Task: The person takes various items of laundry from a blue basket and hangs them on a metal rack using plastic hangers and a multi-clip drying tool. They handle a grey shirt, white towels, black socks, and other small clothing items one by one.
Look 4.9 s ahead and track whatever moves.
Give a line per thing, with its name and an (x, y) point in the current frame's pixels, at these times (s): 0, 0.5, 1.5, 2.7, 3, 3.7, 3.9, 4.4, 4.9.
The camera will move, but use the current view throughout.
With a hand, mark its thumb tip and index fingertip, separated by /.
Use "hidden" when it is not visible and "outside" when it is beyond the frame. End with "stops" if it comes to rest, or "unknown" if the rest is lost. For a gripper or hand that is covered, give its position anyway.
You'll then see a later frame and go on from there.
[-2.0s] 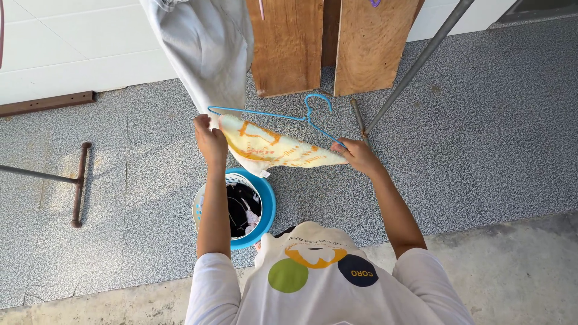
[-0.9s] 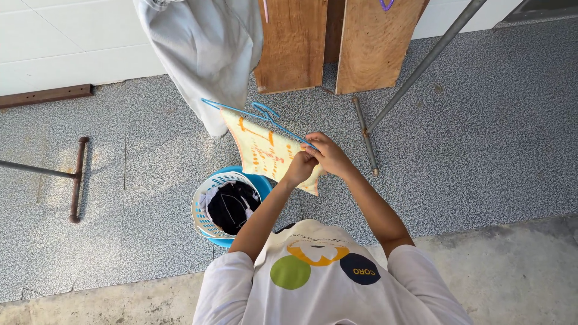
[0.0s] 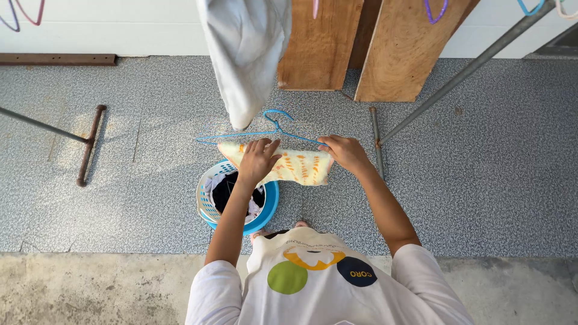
yellow and orange printed towel: (284, 164) (232, 184) (201, 160) (186, 99) (186, 74) (221, 11) (225, 30) (225, 40) (225, 40)
blue wire hanger: (275, 132) (215, 150) (158, 130) (183, 71) (185, 50) outside outside outside hidden
left hand: (280, 155)/(278, 142) (175, 178)/(170, 181) (111, 182)/(103, 200) (191, 132)/(202, 131) (196, 117)/(209, 118) outside outside (207, 51)/(205, 42) (227, 166)/(215, 161)
right hand: (319, 149)/(319, 140) (259, 150)/(260, 144) (248, 105)/(248, 101) (205, 150)/(203, 143) (212, 133)/(207, 127) (249, 51)/(250, 34) (256, 47)/(256, 31) (252, 66)/(252, 49) (266, 139)/(265, 136)

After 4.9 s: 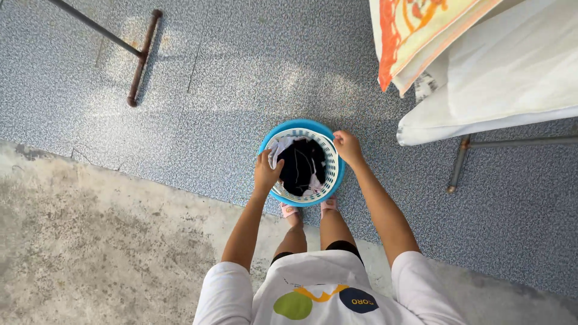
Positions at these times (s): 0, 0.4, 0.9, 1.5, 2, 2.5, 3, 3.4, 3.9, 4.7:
black boxer shorts: (301, 166) (301, 166) (300, 168) (288, 169) (311, 170) (351, 171) (382, 213) (394, 229) (384, 240) (402, 225)
left hand: (282, 161)/(270, 150) (278, 169)/(266, 158) (277, 188)/(269, 177) (300, 186)/(305, 172) (275, 186)/(283, 184) (315, 159)/(330, 158) (395, 193)/(409, 200) (412, 212)/(425, 210) (396, 217)/(394, 220) (398, 195)/(395, 197)
right hand: (333, 138)/(333, 133) (297, 170)/(298, 170) (288, 169)/(290, 170) (310, 186)/(311, 179) (376, 184)/(370, 176) (408, 230)/(409, 222) (426, 304)/(436, 300) outside/(439, 321) (414, 324)/outside (395, 301)/(393, 289)

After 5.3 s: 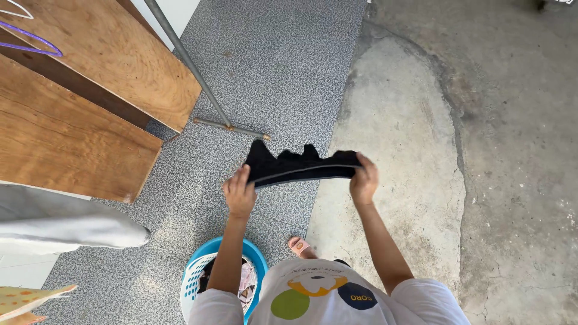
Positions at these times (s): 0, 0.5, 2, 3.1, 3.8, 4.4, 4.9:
black boxer shorts: (301, 166) (292, 220) outside hidden hidden outside outside
left hand: (251, 181)/(252, 180) (229, 222)/(237, 216) outside unknown
right hand: (359, 169)/(354, 165) (324, 167)/(317, 169) outside outside outside outside outside

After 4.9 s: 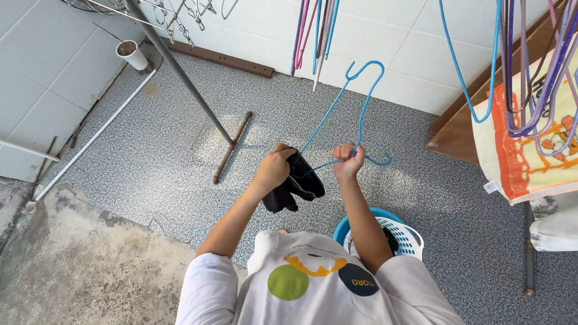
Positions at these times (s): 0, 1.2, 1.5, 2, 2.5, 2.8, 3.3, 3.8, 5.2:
black boxer shorts: (296, 183) (299, 174) (312, 176) (342, 159) (349, 67) (350, 39) (355, 34) stops
blue wire hanger with shoulder notches: (343, 126) (310, 168) (318, 166) (361, 111) outside outside stops
left hand: (283, 162)/(294, 151) (256, 153)/(267, 143) (277, 157)/(284, 149) (273, 83)/(258, 59) outside outside outside (290, 139)/(281, 124) (373, 208)/(370, 206)
right hand: (358, 144)/(349, 157) (312, 167)/(323, 177) (324, 174)/(323, 171) (357, 122)/(357, 106) outside outside outside (381, 187)/(382, 181) (392, 226)/(393, 229)

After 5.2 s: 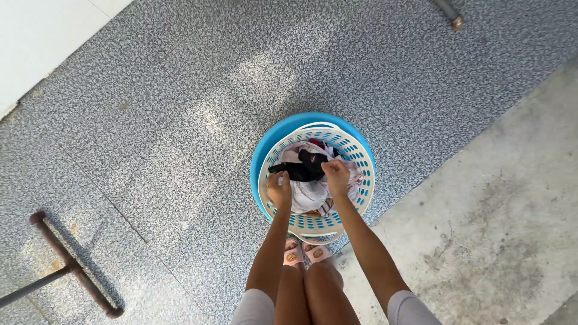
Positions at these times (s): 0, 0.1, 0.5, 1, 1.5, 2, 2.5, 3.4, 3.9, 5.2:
black sock with purple logo: (312, 164) (310, 172) (340, 287) outside outside (401, 286) outside outside outside outside
black sock: (287, 170) (280, 172) (328, 283) outside (325, 315) (273, 305) (260, 267) outside outside outside
left hand: (286, 170)/(281, 169) (284, 174)/(282, 173) (330, 264)/(320, 250) (322, 304)/(320, 287) (320, 301)/(310, 290) (250, 251)/(251, 239) (234, 298)/(235, 287) outside outside outside
right hand: (322, 161)/(325, 163) (322, 173)/(329, 172) (332, 260)/(327, 227) outside/(338, 306) (374, 313)/(379, 300) (389, 225)/(401, 224) outside/(367, 323) outside outside outside

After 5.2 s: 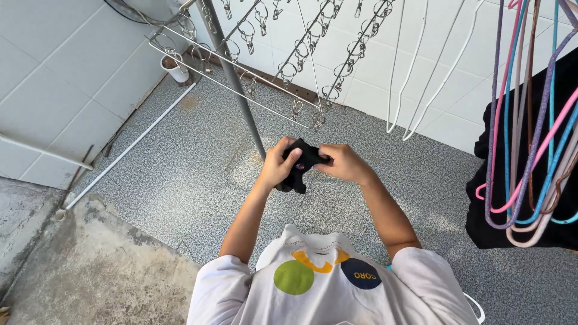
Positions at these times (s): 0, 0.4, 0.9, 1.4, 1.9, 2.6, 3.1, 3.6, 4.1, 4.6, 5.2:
black sock with purple logo: (307, 158) (307, 158) (312, 153) (319, 148) (319, 145) (326, 135) stops
black sock: (289, 182) (292, 182) (298, 182) (304, 176) (306, 177) (304, 168) (302, 152) (302, 143) (299, 146) stops
metal multi-clip drying hanger: (275, 50) (275, 50) (275, 50) (281, 47) (290, 45) (289, 44) (286, 47) (274, 46) (274, 45) (271, 47) (259, 35)
left hand: (301, 153)/(298, 148) (301, 148)/(299, 145) (301, 144)/(298, 142) (308, 140)/(304, 137) (306, 138)/(302, 136) (298, 147)/(294, 132) (297, 129)/(301, 125) (297, 124)/(302, 123) (290, 122)/(293, 121) (293, 122)/(297, 124) (289, 134)/(292, 130)
right hand: (316, 167)/(322, 160) (317, 171)/(323, 162) (322, 165)/(327, 159) (324, 125)/(320, 113) (325, 122)/(325, 119) (339, 130)/(342, 126) (325, 94)/(327, 84) (316, 113)/(326, 115) (310, 111)/(321, 112) (306, 111)/(310, 105) (318, 156)/(319, 144)

